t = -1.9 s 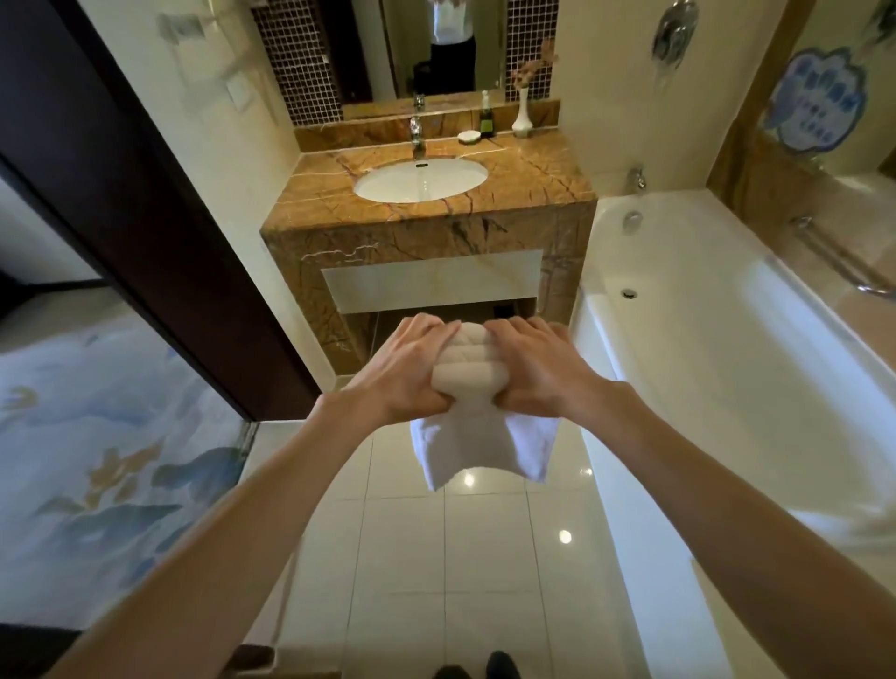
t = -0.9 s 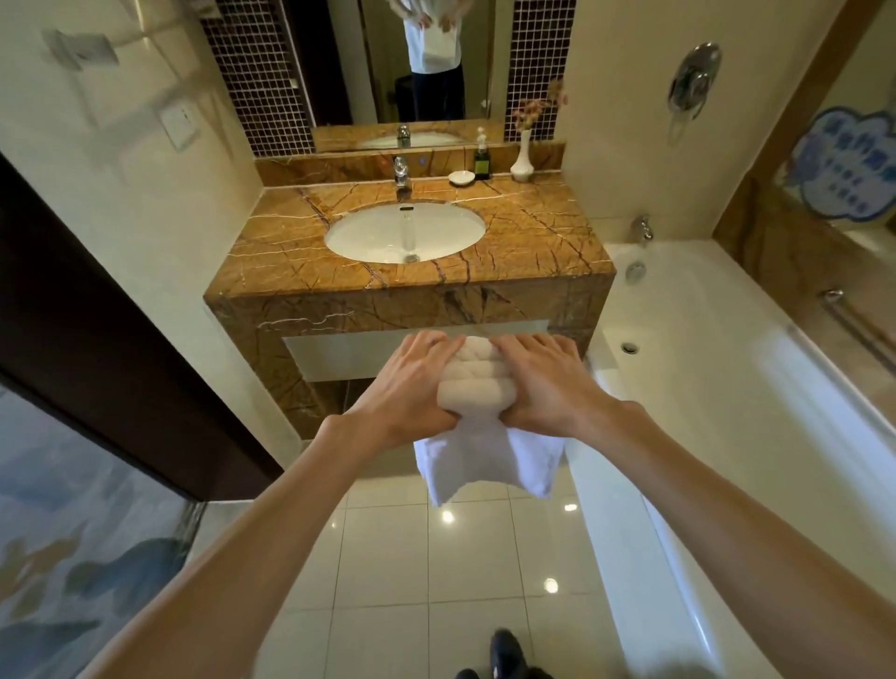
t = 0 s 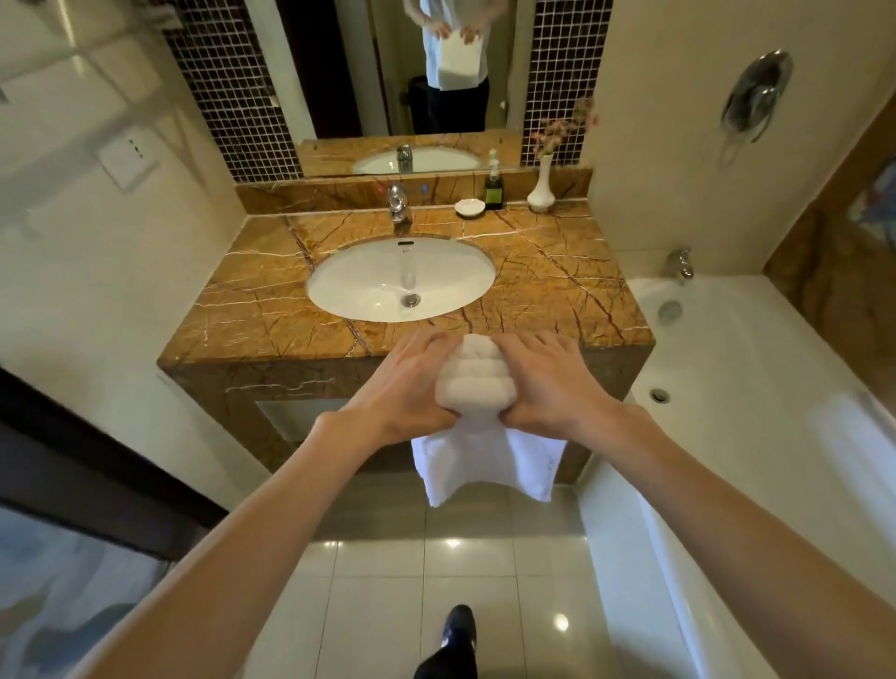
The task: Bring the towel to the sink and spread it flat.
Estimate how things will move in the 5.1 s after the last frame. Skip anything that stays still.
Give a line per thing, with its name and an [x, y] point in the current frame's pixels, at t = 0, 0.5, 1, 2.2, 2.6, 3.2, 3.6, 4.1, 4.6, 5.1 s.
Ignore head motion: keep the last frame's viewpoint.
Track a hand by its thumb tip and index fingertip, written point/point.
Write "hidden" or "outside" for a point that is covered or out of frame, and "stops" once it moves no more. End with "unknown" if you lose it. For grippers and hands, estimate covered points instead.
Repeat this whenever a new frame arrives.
stack of folded white towels: [482, 423] [443, 315] [484, 238] [516, 163] [537, 166] [554, 196] [542, 229] stops
white hand towel: hidden hidden hidden hidden hidden [554, 205] [554, 216] [554, 216] [554, 230] [536, 188]
left hand: [458, 410]/[456, 327] [435, 327]/[439, 262] [470, 262]/[482, 211] [508, 196]/[520, 161] [526, 195]/[539, 160] [532, 257]/[538, 226] [547, 240]/[543, 235] [551, 240]/[551, 222] [529, 223]/[521, 223] [515, 207]/[516, 191]
right hand: [500, 413]/[493, 347] [471, 328]/[464, 271] [501, 266]/[496, 221] [535, 199]/[532, 169] [549, 197]/[548, 172] [564, 264]/[556, 229] [548, 268]/[554, 241] [549, 264]/[553, 245] [573, 220]/[580, 228] [557, 178]/[552, 167]

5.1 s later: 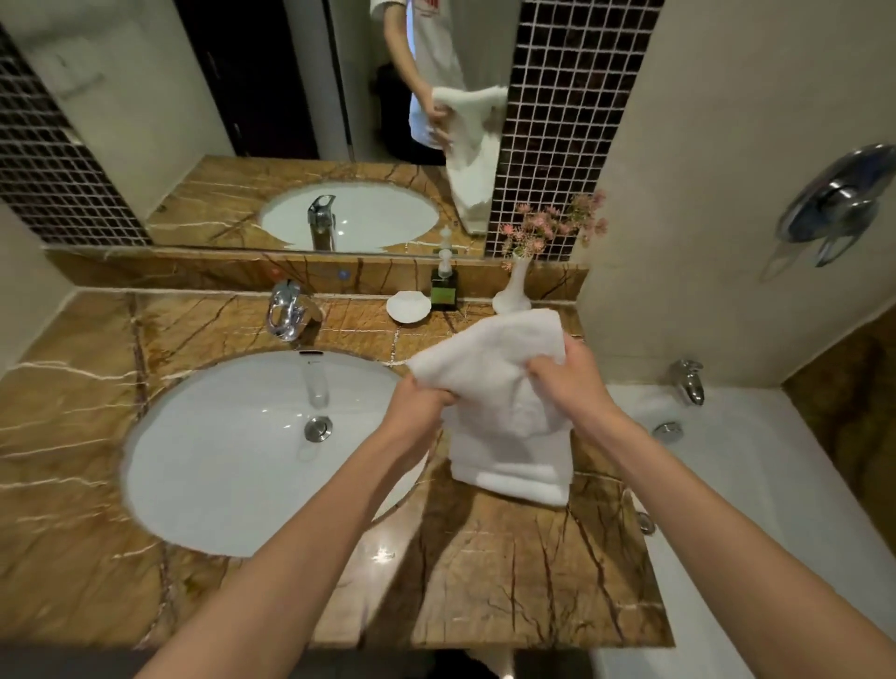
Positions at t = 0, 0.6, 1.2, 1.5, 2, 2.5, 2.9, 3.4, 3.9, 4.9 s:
white hand towel: [493, 371] [349, 321] [102, 446] [56, 467] outside outside outside outside outside outside
left hand: [453, 405]/[458, 366] [183, 258]/[272, 257] outside/[6, 410] outside outside outside outside unknown
right hand: [530, 359]/[523, 334] [387, 247]/[361, 209] [106, 346]/[63, 339] [155, 415]/[96, 407] outside outside outside outside unknown

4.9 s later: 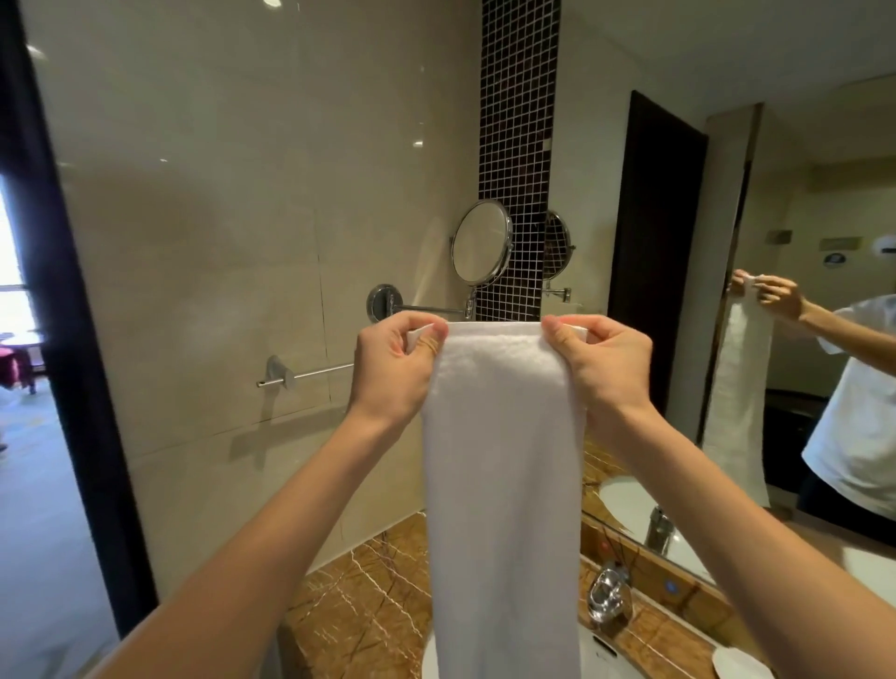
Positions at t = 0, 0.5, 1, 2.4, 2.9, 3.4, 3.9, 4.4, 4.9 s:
white hand towel: [504, 501] [476, 491] [478, 489] [446, 673] [376, 600] [360, 602] [374, 655] [378, 659] outside
left hand: [442, 322]/[448, 327] [456, 299]/[458, 307] [402, 269]/[406, 274] [389, 478]/[385, 475] [344, 466]/[341, 467] [329, 503]/[327, 502] [322, 553]/[329, 549] [363, 639]/[359, 604] [373, 656]/[368, 622]
right hand: [544, 316]/[548, 318] [533, 428]/[510, 439] [544, 328]/[528, 316] [469, 470]/[461, 473] [405, 460]/[403, 468] [380, 493]/[385, 501] [366, 619]/[370, 603] [410, 620]/[414, 613] [429, 662]/outside

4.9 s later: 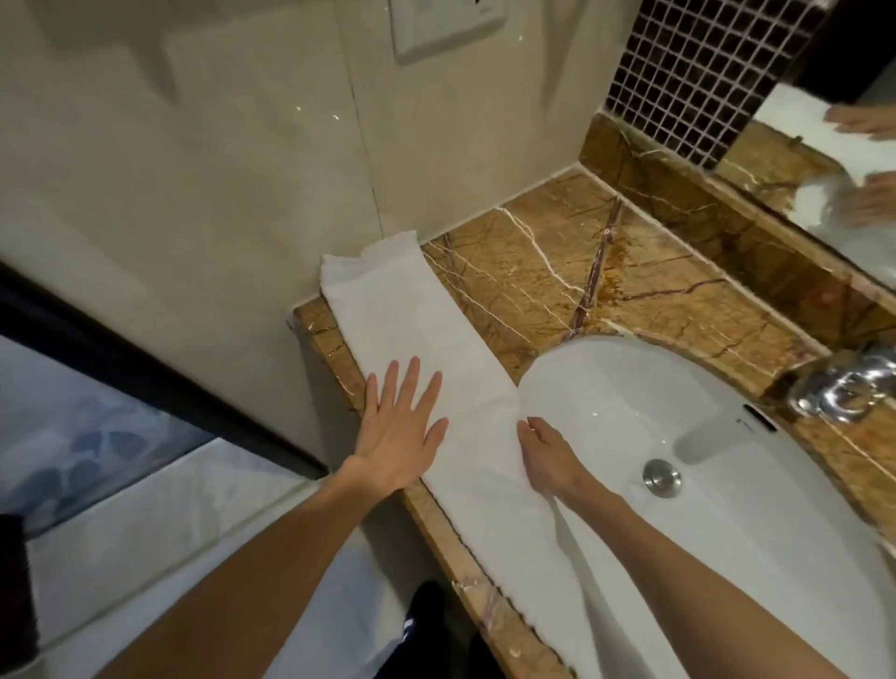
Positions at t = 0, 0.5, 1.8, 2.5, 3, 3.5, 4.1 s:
white hand towel: [469, 448] [482, 465] [517, 529] [507, 538] stops
left hand: [445, 413]/[433, 366] [494, 500]/[479, 441] outside/[579, 590] outside/[584, 607] [603, 663]/[573, 577] [609, 672]/[579, 572] outside
right hand: [520, 420]/[511, 429] [542, 483]/[541, 500] [653, 667]/[671, 674] outside outside/[630, 628] outside/[644, 636] outside

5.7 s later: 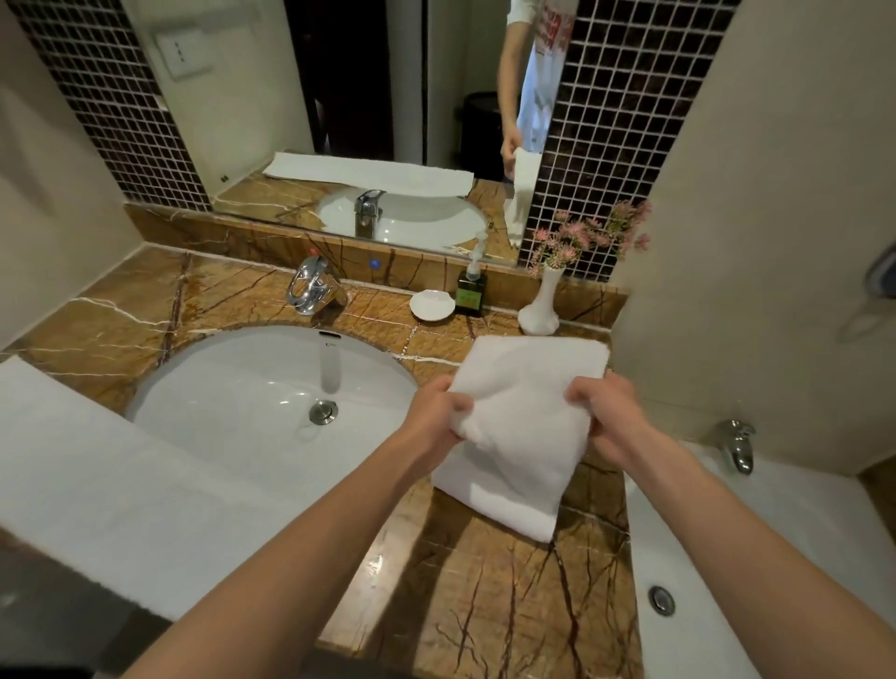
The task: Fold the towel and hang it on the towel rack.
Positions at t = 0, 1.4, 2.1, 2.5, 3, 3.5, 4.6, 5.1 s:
stack of folded white towels: [521, 427] [476, 620] [430, 637] stops
white hand towel: [521, 409] [474, 540] [468, 558] [457, 503] outside outside hidden hidden
left hand: [468, 408]/[477, 386] [445, 510]/[446, 499] [449, 502]/[465, 493] [390, 437]/[437, 368] outside unknown
right hand: [563, 397]/[560, 374] [518, 656]/[500, 627] [529, 498]/[526, 514] [472, 390]/[443, 416] outside unknown

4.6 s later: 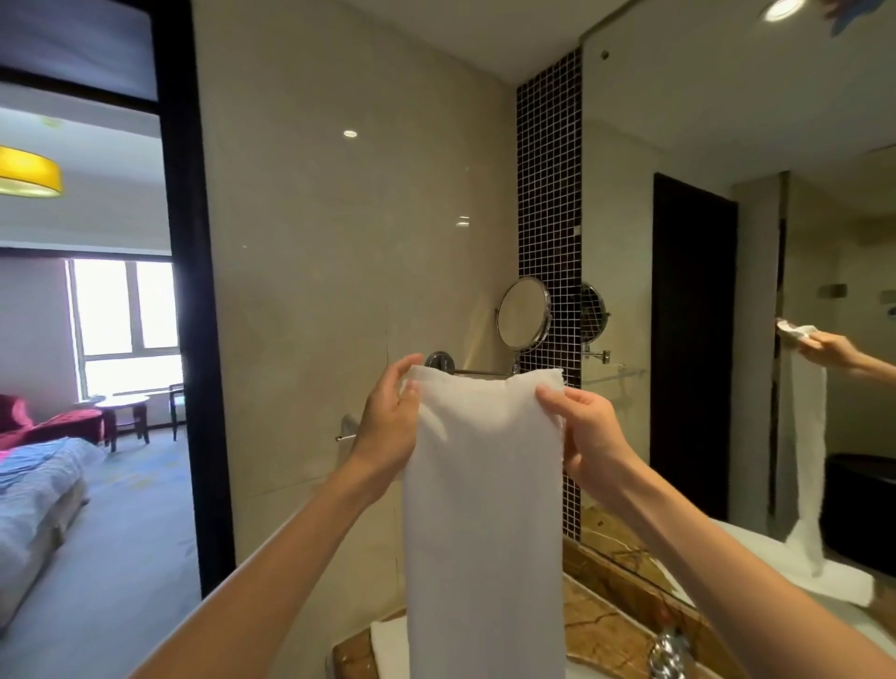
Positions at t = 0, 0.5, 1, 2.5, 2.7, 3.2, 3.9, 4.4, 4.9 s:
white hand towel: [484, 525] [505, 545] [494, 529] [616, 617] [642, 635] outside [503, 669] [443, 652] [433, 661]
left hand: [415, 381]/[427, 361] [423, 382]/[421, 399] [427, 359]/[426, 363] [514, 360]/[519, 359] [535, 370]/[545, 371] [505, 442]/[506, 438] [442, 490]/[444, 485] [395, 518]/[399, 514] [382, 556]/[388, 552]
right hand: [533, 391]/[521, 405] [540, 391]/[530, 407] [543, 370]/[548, 359] [676, 301]/[666, 312] [699, 306]/[683, 318] [622, 400]/[614, 411] [521, 463]/[515, 469] [463, 490]/[459, 497] [440, 528]/[439, 538]

